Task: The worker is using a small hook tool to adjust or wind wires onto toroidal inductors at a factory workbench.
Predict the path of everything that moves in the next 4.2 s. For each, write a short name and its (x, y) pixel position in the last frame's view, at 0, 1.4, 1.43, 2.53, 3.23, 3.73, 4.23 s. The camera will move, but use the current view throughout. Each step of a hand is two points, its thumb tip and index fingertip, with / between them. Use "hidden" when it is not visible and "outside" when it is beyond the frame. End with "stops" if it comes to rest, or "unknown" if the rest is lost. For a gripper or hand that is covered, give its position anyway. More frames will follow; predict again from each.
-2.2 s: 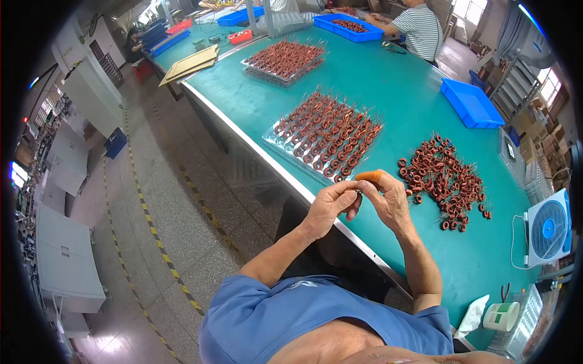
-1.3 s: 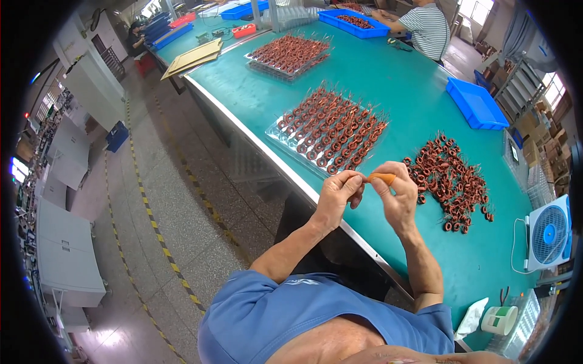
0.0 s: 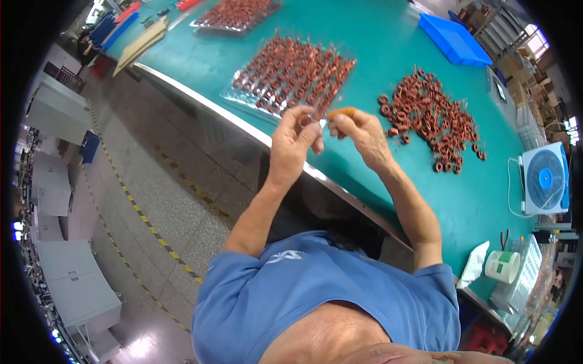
copper-wound toroidal inductor: (310, 120) (328, 129) (326, 130) (328, 138) (326, 131) (320, 134) (322, 135)
left hand: (315, 124)/(314, 113) (336, 134)/(333, 119) (335, 133)/(332, 118) (338, 144)/(340, 134) (325, 131)/(335, 127) (327, 132)/(328, 124) (327, 144)/(327, 122)
right hand: (338, 116)/(329, 118) (354, 118)/(345, 130) (351, 117)/(344, 128) (344, 130)/(344, 130) (346, 124)/(345, 118) (336, 132)/(336, 137) (339, 131)/(338, 140)

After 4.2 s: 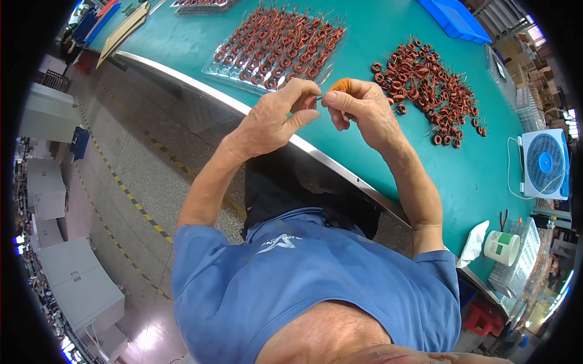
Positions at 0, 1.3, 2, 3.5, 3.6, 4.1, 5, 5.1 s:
copper-wound toroidal inductor: (308, 99) (299, 90) (234, 61) hidden hidden hidden hidden hidden
copper-wound toroidal inductor: hidden hidden (391, 102) (348, 112) (351, 121) (354, 126) (355, 121) (358, 121)
left hand: (314, 110)/(313, 86) (299, 88)/(307, 84) (232, 61)/(232, 57) (342, 103)/(353, 107) (343, 111)/(355, 119) (361, 134)/(359, 117) (362, 130)/(369, 116) (364, 133)/(371, 118)
right hand: (327, 94)/(326, 104) (341, 73)/(334, 70) (401, 105)/(401, 98) (361, 105)/(370, 95) (358, 113)/(360, 108) (364, 114)/(356, 118) (372, 123)/(376, 120) (376, 122)/(380, 119)

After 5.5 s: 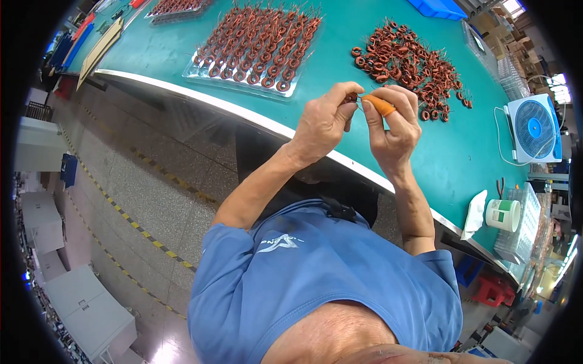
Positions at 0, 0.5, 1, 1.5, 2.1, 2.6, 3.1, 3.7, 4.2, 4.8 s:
copper-wound toroidal inductor: (351, 97) (344, 94) (338, 95) (338, 107) (332, 114) (331, 115) (334, 123) (332, 117) (325, 123) (312, 123)
left hand: (356, 105)/(360, 92) (351, 103)/(356, 85) (348, 105)/(351, 85) (348, 113)/(349, 96) (336, 110)/(338, 111) (342, 119)/(346, 112) (337, 125)/(345, 123) (336, 124)/(339, 109) (317, 135)/(319, 127) (314, 121)/(319, 111)
right hand: (366, 99)/(373, 99) (374, 97)/(366, 90) (359, 111)/(350, 103) (378, 106)/(364, 106) (357, 106)/(352, 108) (350, 119)/(354, 115) (355, 122)/(352, 112) (352, 112)/(345, 120) (333, 123)/(334, 131) (331, 114)/(330, 115)

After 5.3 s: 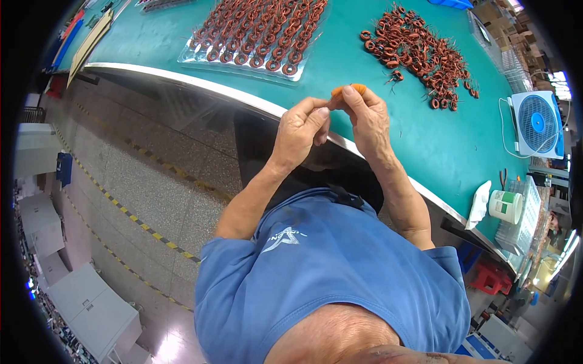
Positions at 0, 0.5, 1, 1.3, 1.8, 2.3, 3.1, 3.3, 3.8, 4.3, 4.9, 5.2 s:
copper-wound toroidal inductor: (322, 110) (187, 64) (199, 50) (199, 50) (203, 36) hidden hidden hidden hidden hidden hidden hidden
copper-wound toroidal inductor: hidden hidden hidden hidden hidden (382, 53) (390, 80) (383, 79) (387, 82) (367, 77) (362, 81) (368, 88)
left hand: (324, 108)/(333, 110) (197, 61)/(199, 58) (204, 51)/(202, 48) (200, 53)/(199, 47) (199, 36)/(203, 30) (181, 35)/(185, 30) (403, 86)/(399, 75) (394, 84)/(392, 76) (389, 90)/(393, 75) (375, 81)/(375, 70) (375, 86)/(375, 82) (380, 93)/(381, 89)
right hand: (348, 89)/(335, 93) (381, 107)/(375, 103) (369, 112)/(368, 109) (384, 67)/(387, 51) (375, 62)/(377, 51) (383, 59)/(383, 52) (405, 66)/(403, 61) (402, 67)/(400, 64) (403, 80)/(403, 76) (389, 84)/(393, 80) (391, 87)/(393, 85) (402, 83)/(396, 84)

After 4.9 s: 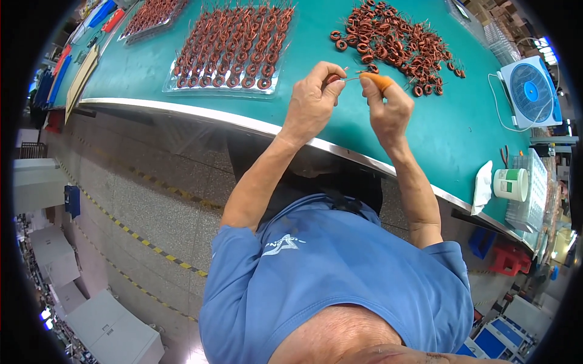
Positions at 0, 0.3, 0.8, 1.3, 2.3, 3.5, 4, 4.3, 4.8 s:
copper-wound toroidal inductor: (331, 81) (336, 88) (322, 93) (325, 93) (316, 102) (321, 110) (308, 104) (321, 110) (313, 126)
left hand: (345, 84)/(344, 79) (348, 90)/(349, 85) (333, 98)/(333, 86) (337, 96)/(335, 86) (328, 109)/(327, 100) (321, 105)/(333, 113) (314, 102)/(323, 101) (323, 119)/(325, 106) (308, 141)/(309, 132)
right hand: (361, 82)/(363, 79) (371, 75)/(366, 77) (374, 69)/(360, 72) (352, 90)/(351, 91) (356, 100)/(347, 97) (340, 112)/(344, 105) (368, 100)/(361, 104) (339, 105)/(331, 114) (325, 120)/(326, 127)

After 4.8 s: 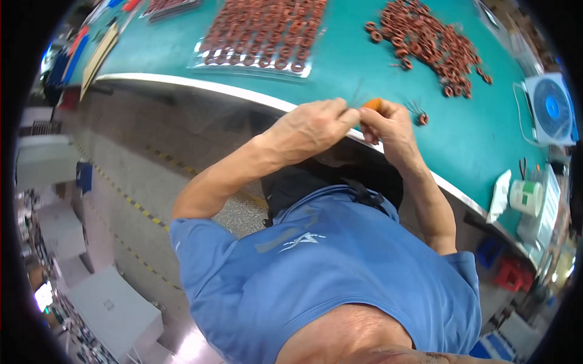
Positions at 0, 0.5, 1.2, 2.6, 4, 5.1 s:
copper-wound toroidal inductor: (350, 115) (350, 109) (271, 85) (194, 53) hidden hidden
clear plastic tray of inductors: (262, 33) (262, 33) (262, 33) (262, 33) outside outside
left hand: (343, 130)/(346, 120) (358, 112)/(356, 104) (277, 83)/(281, 78) (187, 54)/(189, 47) outside outside
right hand: (363, 110)/(362, 118) (368, 105)/(368, 107) (405, 101)/(398, 96) (413, 106)/(406, 101) outside outside

